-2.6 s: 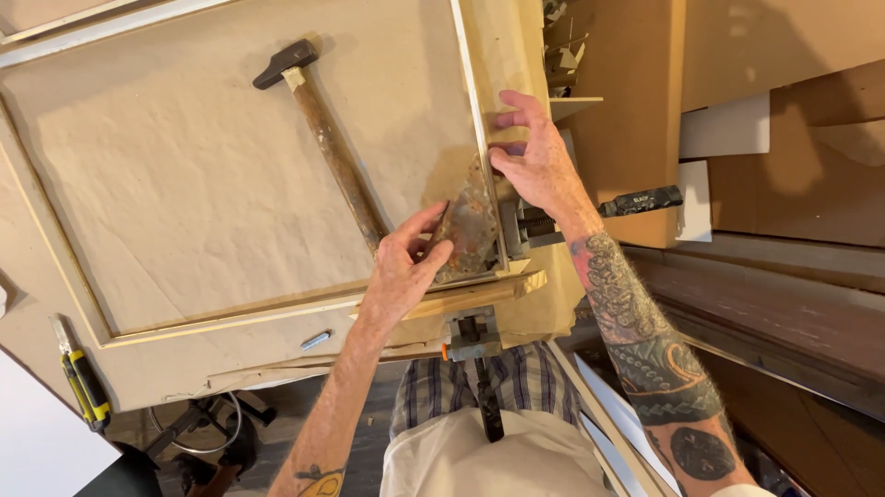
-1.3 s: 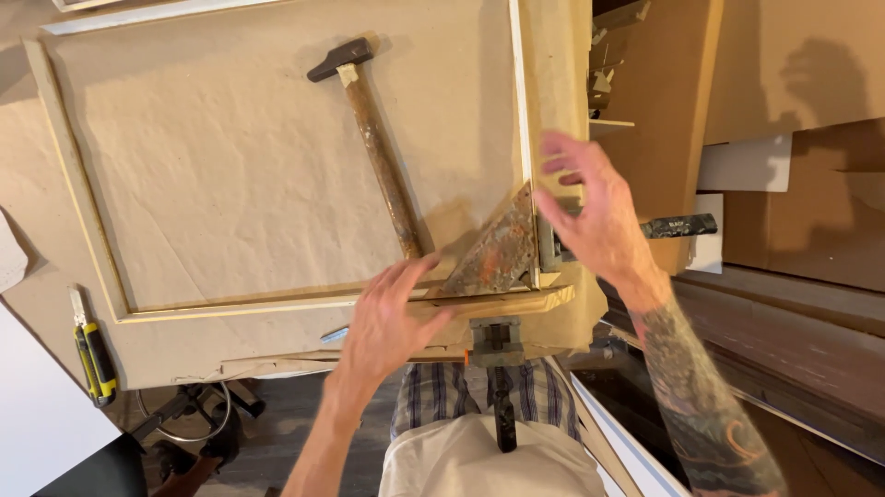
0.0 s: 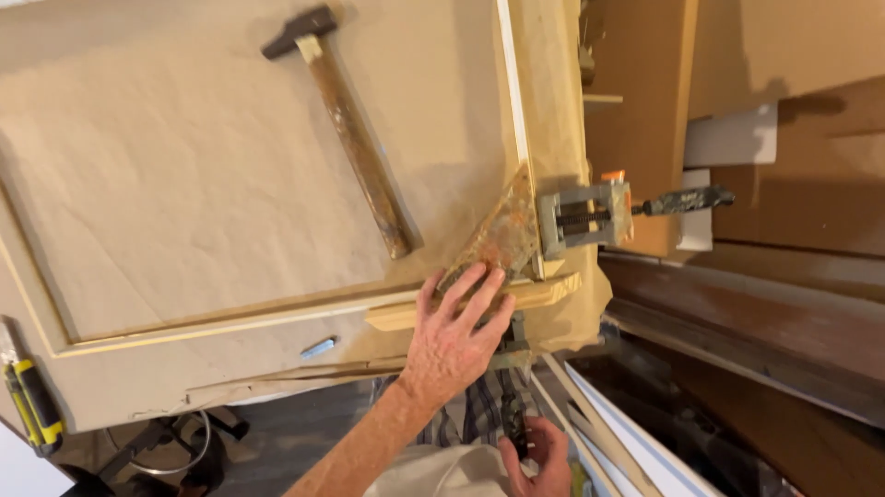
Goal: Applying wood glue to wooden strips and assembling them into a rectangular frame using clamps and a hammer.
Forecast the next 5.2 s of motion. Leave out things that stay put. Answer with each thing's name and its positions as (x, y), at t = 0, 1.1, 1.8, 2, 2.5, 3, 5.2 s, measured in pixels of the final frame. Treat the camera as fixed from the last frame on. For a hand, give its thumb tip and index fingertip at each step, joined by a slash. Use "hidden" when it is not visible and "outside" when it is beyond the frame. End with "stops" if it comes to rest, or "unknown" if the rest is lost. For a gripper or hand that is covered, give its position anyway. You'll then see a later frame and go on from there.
left hand: (500, 308)/(507, 298) (500, 314)/(502, 299) (501, 312)/(503, 298) (501, 311)/(503, 297) (499, 316)/(505, 301) (495, 323)/(504, 310) (529, 287)/(533, 277)
right hand: (505, 435)/(527, 418) (521, 429)/(500, 431) (513, 431)/(493, 420) (522, 432)/(485, 437) (483, 394)/(511, 413) (492, 406)/(523, 418) unknown

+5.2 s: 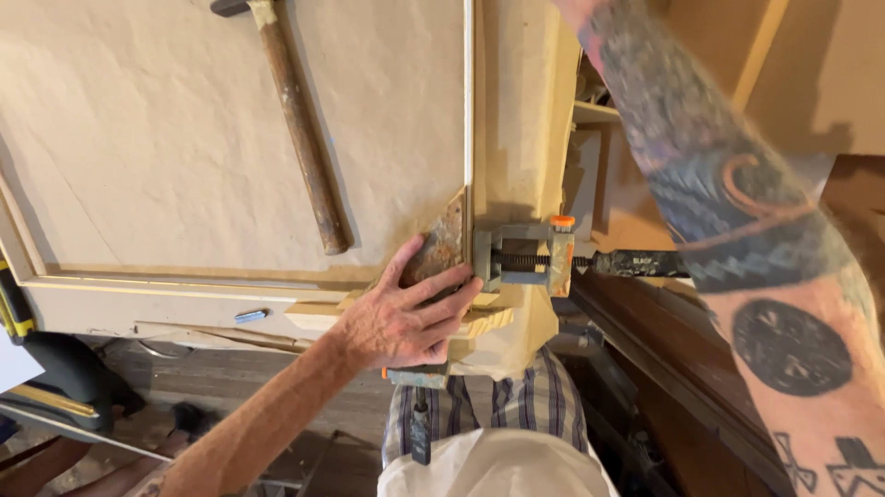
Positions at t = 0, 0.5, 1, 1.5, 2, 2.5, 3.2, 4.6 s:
gray screw clamp with black handle: (560, 262) (560, 262) (569, 259) stops
left hand: (445, 324)/(458, 310) (466, 347)/(468, 321) (467, 350)/(476, 316) (460, 336)/(467, 306) (458, 338)/(464, 313) (454, 337)/(461, 315) (447, 339)/(453, 318) (443, 346)/(457, 312)

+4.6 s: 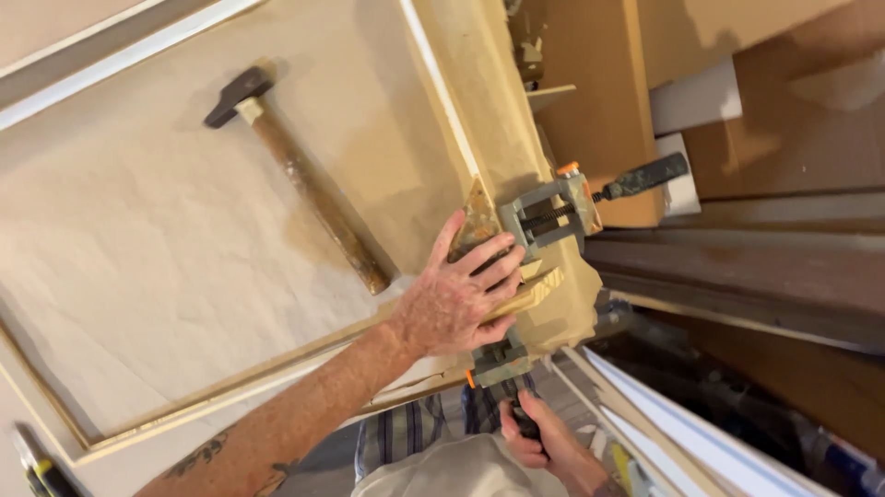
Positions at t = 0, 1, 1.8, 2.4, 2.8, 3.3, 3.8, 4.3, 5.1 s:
rectangular wooden frame: (228, 193) (228, 193) (248, 200) (289, 187) (275, 198) (223, 204) (215, 179) (229, 187) (283, 189)
gray screw clamp with black handle: (503, 371) (506, 349) stops
mitered pine block: (519, 300) (519, 300) (475, 319) (460, 325) (421, 340) (421, 340) (421, 340) (421, 340) (448, 330)
left hand: (513, 317)/(512, 278) (513, 313)/(508, 270) (403, 333)/(420, 319) (408, 333)/(424, 315) (476, 314)/(506, 281) (491, 295)/(502, 262) (491, 293)/(490, 267) (498, 301)/(527, 254) (383, 343)/(392, 329)
right hand: (521, 388)/(513, 432) (525, 451)/(555, 416) (472, 339)/(533, 292) (479, 336)/(508, 304) (539, 289)/(538, 282) (532, 271)/(530, 263) (523, 272)/(521, 266) (539, 265)/(543, 260) (484, 325)/(517, 294)

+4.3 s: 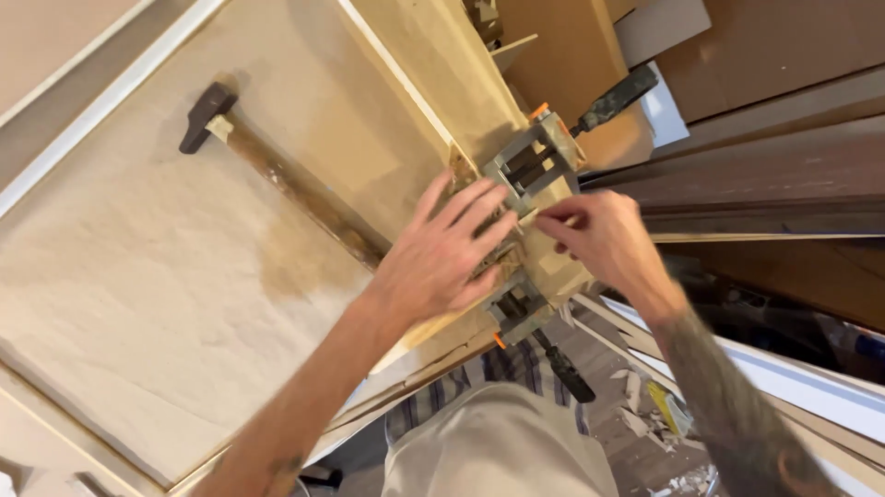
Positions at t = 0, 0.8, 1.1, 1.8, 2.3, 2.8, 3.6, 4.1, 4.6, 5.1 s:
rectangular wooden frame: (221, 214) (271, 206) (271, 204) (274, 204) (268, 201) (284, 198) stops
mitered pine block: (440, 323) (462, 305) (462, 305) (466, 302) (469, 299) (471, 297) (494, 284) (496, 280) (508, 277) (512, 278)
left hand: (500, 268)/(518, 216) (402, 330)/(408, 317) (399, 330)/(408, 317) (405, 327)/(415, 313) (406, 323)/(415, 311) (438, 302)/(447, 280) (491, 290)/(527, 237) (498, 287)/(528, 239) stops
right hand: (532, 224)/(537, 219) (491, 293)/(517, 257) (492, 293)/(513, 257) (493, 290)/(518, 250) (494, 289)/(520, 247) (490, 289)/(521, 245) (500, 288)/(527, 248) (500, 288)/(531, 262) (510, 283)/(535, 256) (509, 284)/(534, 253)

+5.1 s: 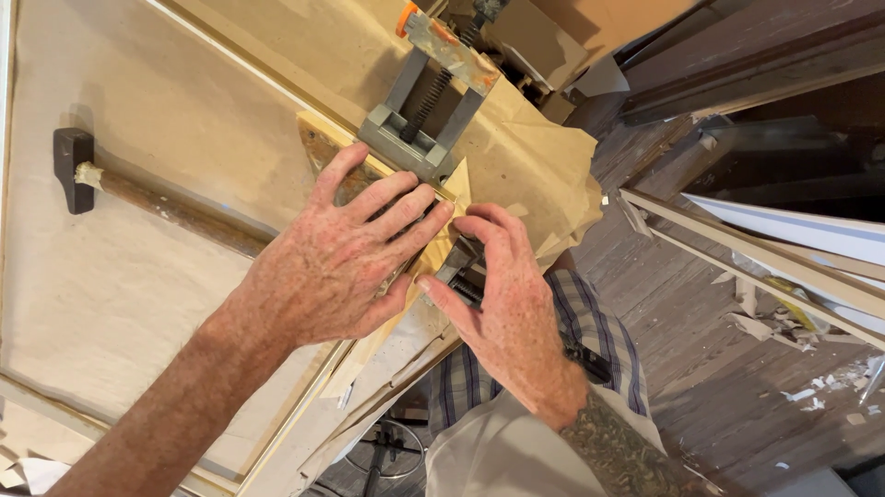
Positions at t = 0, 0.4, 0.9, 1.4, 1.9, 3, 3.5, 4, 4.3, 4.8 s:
gray screw clamp with black handle: (466, 277) (466, 277) (466, 277) (491, 308) (491, 309) (486, 311) (484, 312) (491, 307) stops
mitered pine block: (419, 273) (410, 289) stops
left hand: (419, 277)/(446, 208) (418, 274)/(445, 209) (416, 279)/(446, 211) (413, 284)/(443, 212) (411, 282)/(440, 214) (407, 284)/(437, 216) (406, 282)/(436, 217) (474, 364)/(486, 356) (408, 394)/(452, 417) (701, 370)/(681, 373)
right hand: (422, 280)/(458, 224) (461, 252)/(464, 181) (574, 308)/(582, 293) (557, 377)/(571, 340) (571, 341)/(553, 374) (542, 368)/(536, 330) (545, 363)/(535, 338) (546, 358)/(534, 337) (570, 368)/(551, 327) unknown

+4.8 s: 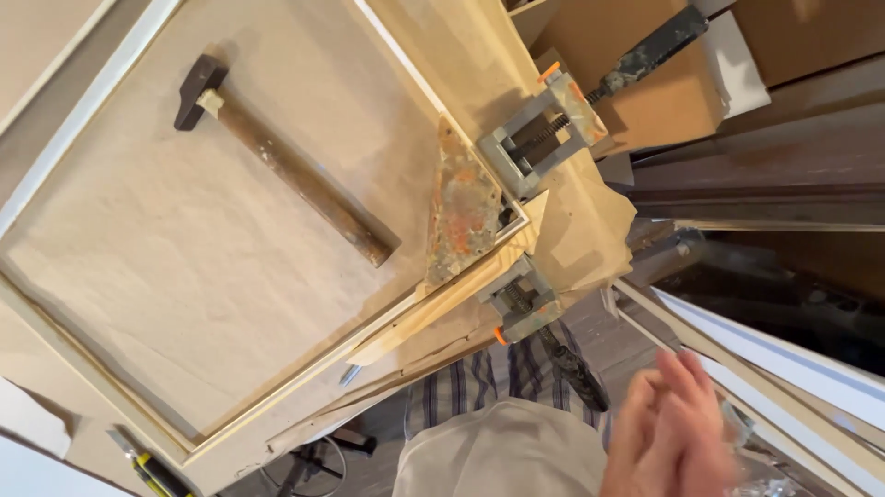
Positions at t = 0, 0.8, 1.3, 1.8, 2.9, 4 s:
rectangular wooden frame: (249, 214) (249, 214) (249, 214) (249, 214) (225, 222) (189, 195)
left hand: (706, 404)/(684, 408) (486, 298)/(463, 232) (410, 237)/(381, 180) outside outside (487, 249)/(456, 174)

